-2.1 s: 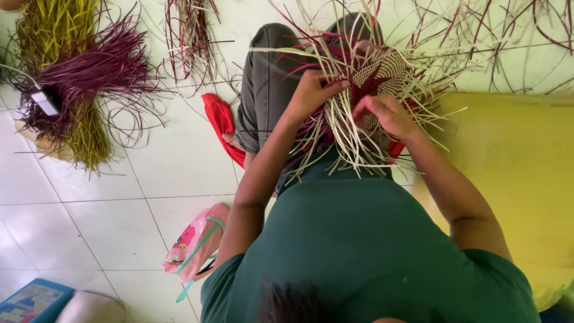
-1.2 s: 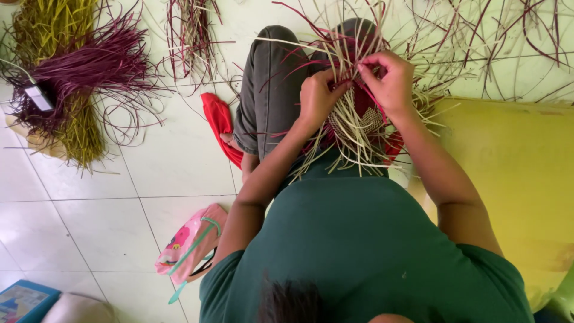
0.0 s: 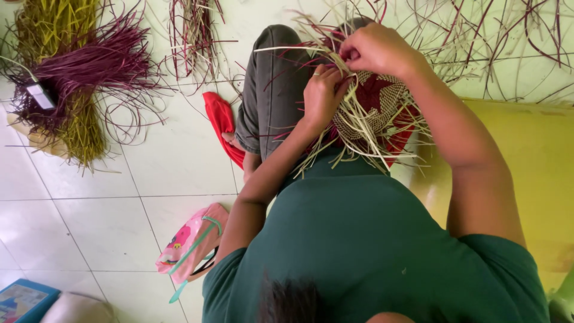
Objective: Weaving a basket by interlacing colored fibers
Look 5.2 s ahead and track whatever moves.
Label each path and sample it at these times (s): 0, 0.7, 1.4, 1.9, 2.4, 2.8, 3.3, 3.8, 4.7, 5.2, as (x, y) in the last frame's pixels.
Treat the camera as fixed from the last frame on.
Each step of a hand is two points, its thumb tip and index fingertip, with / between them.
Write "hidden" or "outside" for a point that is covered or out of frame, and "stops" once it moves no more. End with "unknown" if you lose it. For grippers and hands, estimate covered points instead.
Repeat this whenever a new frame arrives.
maroon and cream partly woven basket: (373, 106) (369, 95) stops
left hand: (352, 79)/(341, 83) (345, 72)/(347, 65) (339, 72)/(334, 76) (340, 75)/(342, 75) (338, 71)/(341, 72) (343, 72)/(342, 69) (343, 70)/(345, 71) (346, 73)/(343, 71) (346, 68)/(348, 70) (350, 70)/(352, 65)
right hand: (354, 69)/(345, 62) (364, 17)/(357, 3) (344, 90)/(359, 104) (338, 75)/(339, 69) (346, 70)/(336, 73) (349, 76)/(346, 57) (340, 71)/(343, 68) (348, 72)/(350, 54) (353, 71)/(347, 68) (353, 69)/(356, 60)

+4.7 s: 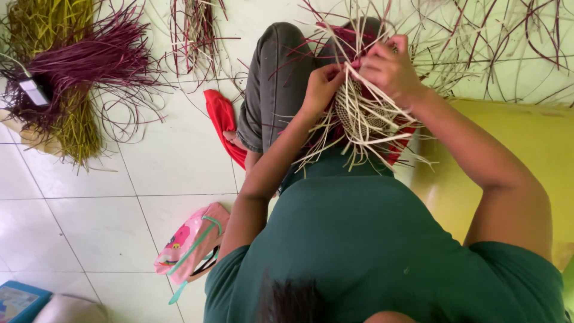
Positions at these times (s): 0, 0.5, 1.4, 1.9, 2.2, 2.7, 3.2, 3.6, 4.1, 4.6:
maroon and cream partly woven basket: (372, 95) (372, 97) (372, 95) (372, 97) (372, 94) (374, 98) (377, 89) (377, 94) (381, 95) (385, 97)
left hand: (349, 70)/(350, 72) (353, 72)/(355, 67) (356, 70)/(356, 63) (356, 74)/(349, 73) (352, 71)/(351, 73) (359, 73)/(359, 68) (358, 71)/(344, 83) (361, 75)/(362, 69) (365, 78)/(365, 74) (367, 79)/(355, 85)
right hand: (357, 73)/(352, 70) (357, 71)/(360, 62) (359, 66)/(364, 61) (359, 72)/(363, 63) (356, 84)/(358, 83) (359, 57)/(365, 52) (344, 122)/(350, 120) (365, 73)/(364, 63) (376, 38)/(374, 49) (348, 58)/(356, 70)

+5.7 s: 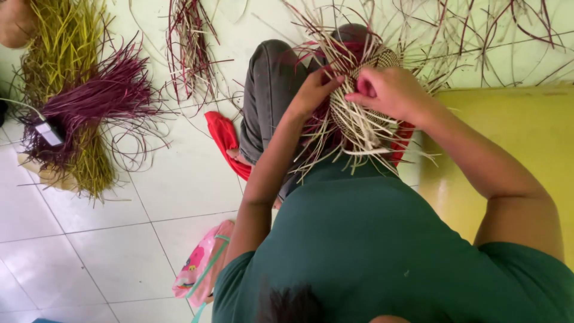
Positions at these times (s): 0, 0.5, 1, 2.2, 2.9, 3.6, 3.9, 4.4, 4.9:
maroon and cream partly woven basket: (370, 95) (369, 87) (372, 90) (362, 94) stops
left hand: (347, 77)/(345, 68) (330, 72)/(299, 59) (323, 59)/(320, 54) (330, 82)/(325, 78) (325, 80)/(325, 76) (329, 71)/(326, 67) (328, 65)/(332, 69) (327, 72)/(331, 65) (337, 70)/(333, 73)
right hand: (349, 103)/(363, 93) (332, 96)/(338, 114) (333, 104)/(350, 121) (363, 79)/(349, 99) (327, 74)/(331, 69) (332, 70)/(337, 61) (333, 67)/(325, 69) (334, 69)/(337, 60) (335, 60)/(335, 54)

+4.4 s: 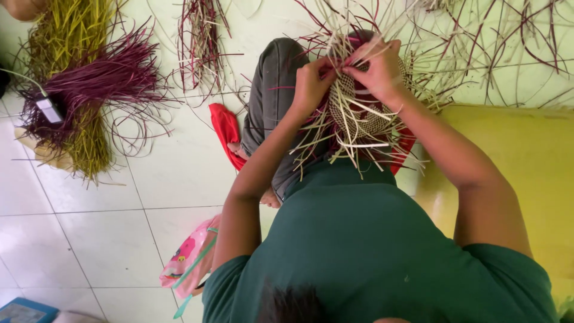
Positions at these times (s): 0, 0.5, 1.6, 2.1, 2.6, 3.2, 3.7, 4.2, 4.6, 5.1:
left hand: (336, 73)/(340, 66) (346, 71)/(342, 75) (349, 76)/(353, 70) (348, 74)/(347, 73) (350, 78)/(353, 77) (345, 74)/(343, 76) (343, 76)/(345, 73) (335, 73)/(335, 70) (334, 78)/(332, 74) (336, 76)/(336, 76)
right hand: (344, 70)/(348, 61) (345, 61)/(346, 55) (346, 56)/(349, 48) (351, 82)/(355, 71) (349, 63)/(353, 63) (347, 84)/(347, 84) (348, 72)/(350, 73) (336, 68)/(336, 63) (335, 79)/(335, 70) (338, 100)/(336, 109)

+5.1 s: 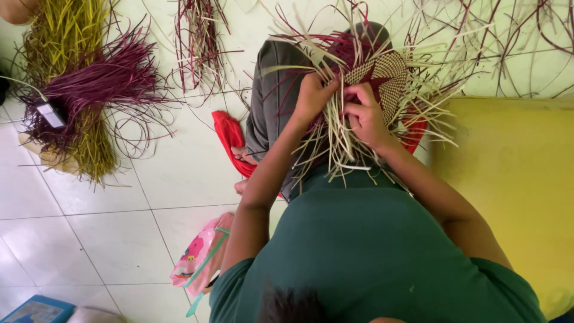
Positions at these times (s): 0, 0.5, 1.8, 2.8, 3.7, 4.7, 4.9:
maroon and cream partly woven basket: (372, 92) (382, 93) (401, 65) (383, 109) (383, 99) stops
left hand: (342, 78)/(343, 77) (365, 85)/(355, 82) (367, 45)/(344, 66) (359, 88)/(337, 102) (356, 86)/(350, 81) (365, 91)/(356, 89) (359, 88)/(356, 88)
right hand: (345, 105)/(344, 113) (341, 115)/(359, 124) (381, 127)/(376, 97) (379, 90)/(356, 69) (360, 87)/(352, 77) (364, 76)/(374, 88) (361, 88)/(364, 79)

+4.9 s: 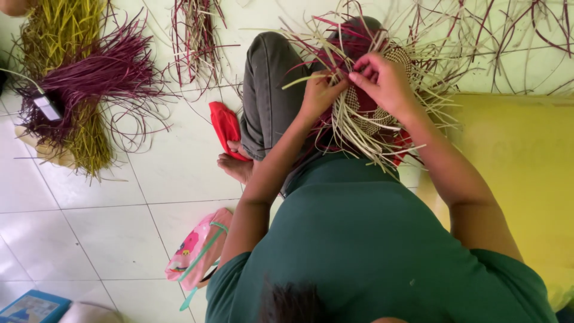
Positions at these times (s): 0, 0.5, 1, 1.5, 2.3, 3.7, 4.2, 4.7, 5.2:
maroon and cream partly woven basket: (375, 95) (378, 88) (373, 81) (375, 81) (378, 87) (373, 88) (376, 87) (376, 83) (375, 91)
left hand: (352, 80)/(349, 80) (356, 61)/(353, 62) (354, 58)/(352, 70) (330, 73)/(315, 73) (354, 63)/(361, 51) (337, 68)/(339, 72) (339, 66)/(343, 68) (339, 69)/(337, 66) (348, 71)/(344, 77)
right hand: (353, 79)/(356, 70) (304, 108)/(302, 101) (336, 93)/(353, 105) (345, 88)/(352, 100) (343, 95)/(361, 106) (337, 66)/(344, 69) (345, 75)/(338, 76) (340, 66)/(343, 57) (350, 50)/(347, 50)

